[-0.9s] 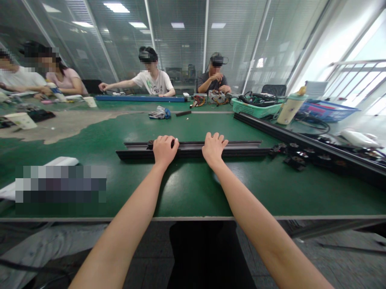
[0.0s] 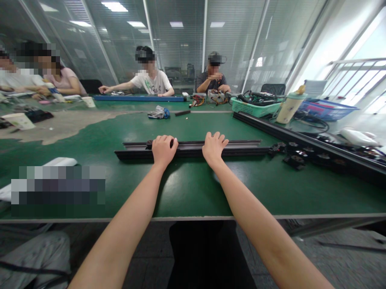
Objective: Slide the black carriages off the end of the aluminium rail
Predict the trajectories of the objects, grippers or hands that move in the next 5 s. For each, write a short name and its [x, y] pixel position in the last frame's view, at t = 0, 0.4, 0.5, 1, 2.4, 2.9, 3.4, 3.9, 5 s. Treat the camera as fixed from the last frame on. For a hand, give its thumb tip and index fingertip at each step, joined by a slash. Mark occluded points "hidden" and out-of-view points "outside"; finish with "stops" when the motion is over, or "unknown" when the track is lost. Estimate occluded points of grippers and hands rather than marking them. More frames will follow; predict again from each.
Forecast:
black wheeled carriage: [214, 144] [214, 144] [214, 144] [216, 145] [217, 144] [219, 145] [220, 145] [222, 145] [224, 143]
right hand: [211, 142]/[208, 140] [211, 143]/[209, 140] [212, 142]/[209, 140] [214, 142]/[210, 140] [215, 143]/[213, 139] [216, 143]/[214, 139] [217, 143]/[215, 139] [219, 142]/[217, 139] [219, 142]/[215, 142]

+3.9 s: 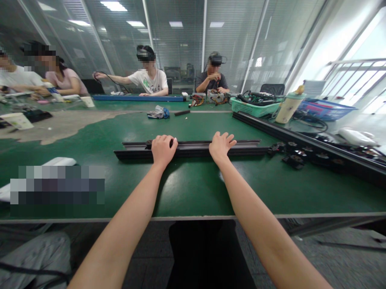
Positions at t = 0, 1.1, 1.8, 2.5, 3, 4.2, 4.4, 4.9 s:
black wheeled carriage: [221, 144] [224, 143] [226, 141] [227, 142] [228, 142] [230, 142] stops
right hand: [219, 142]/[216, 139] [218, 142]/[214, 142] [220, 142]/[219, 140] [219, 142]/[218, 143] [222, 141]/[219, 143] [224, 141]/[221, 143] [224, 141]/[221, 143] [227, 141]/[222, 141]

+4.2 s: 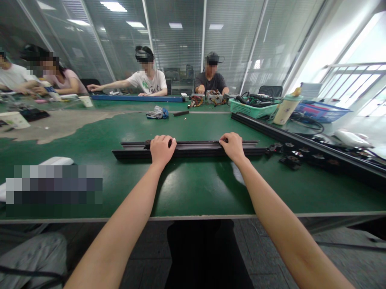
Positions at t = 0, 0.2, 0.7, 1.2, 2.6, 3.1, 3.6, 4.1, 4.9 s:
black wheeled carriage: [228, 142] [228, 142] [230, 142] [231, 142] [237, 143] [238, 143] [238, 143] [240, 143] [244, 144]
right hand: [222, 141]/[219, 143] [222, 141]/[220, 143] [225, 141]/[221, 142] [227, 142]/[222, 141] [232, 142]/[226, 140] [234, 142]/[227, 140] [234, 142]/[227, 140] [236, 142]/[229, 140] [236, 142]/[241, 139]

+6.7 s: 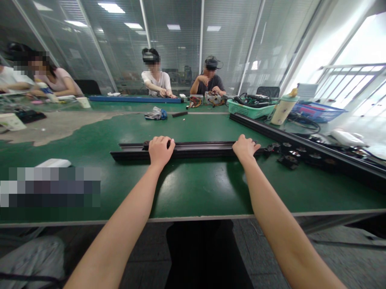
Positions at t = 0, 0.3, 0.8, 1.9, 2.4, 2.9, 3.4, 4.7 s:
black wheeled carriage: [245, 145] [246, 146] [247, 146] [250, 146] [251, 146] [252, 146] [254, 145] [258, 145]
right hand: [241, 143]/[241, 142] [242, 145]/[243, 142] [241, 142]/[243, 142] [243, 142]/[245, 141] [244, 142]/[245, 142] [245, 143]/[245, 142] [247, 144]/[246, 142] [250, 143]/[254, 139]

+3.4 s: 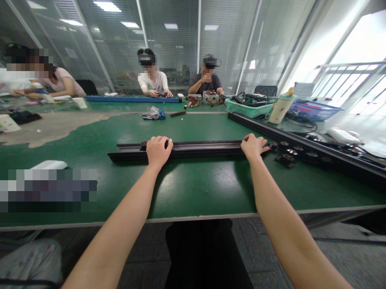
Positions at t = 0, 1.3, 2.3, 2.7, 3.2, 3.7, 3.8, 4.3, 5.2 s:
left hand: [170, 141]/[170, 144] [170, 140]/[170, 144] [169, 141]/[170, 144] [165, 137]/[167, 134] [157, 138]/[162, 140] [156, 141]/[160, 143] stops
right hand: [245, 143]/[244, 141] [248, 142]/[252, 138] [254, 137]/[252, 132] [181, 146]/[177, 140] [163, 145]/[161, 143] [164, 147]/[162, 145] [164, 147]/[162, 145] [167, 147]/[165, 144] [172, 146]/[171, 145]

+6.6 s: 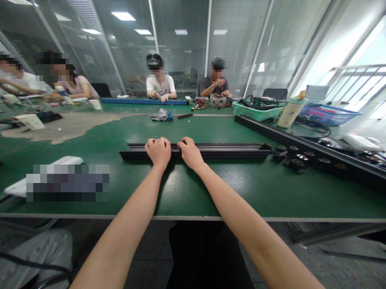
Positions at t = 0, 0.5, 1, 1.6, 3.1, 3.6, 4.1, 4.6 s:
black wheeled carriage: [184, 148] [186, 147] [188, 147] [189, 147] [191, 147] stops
right hand: [184, 148]/[176, 147] [185, 148]/[177, 147] [186, 147]/[179, 147] [187, 147]/[179, 145] [188, 147]/[181, 144] stops

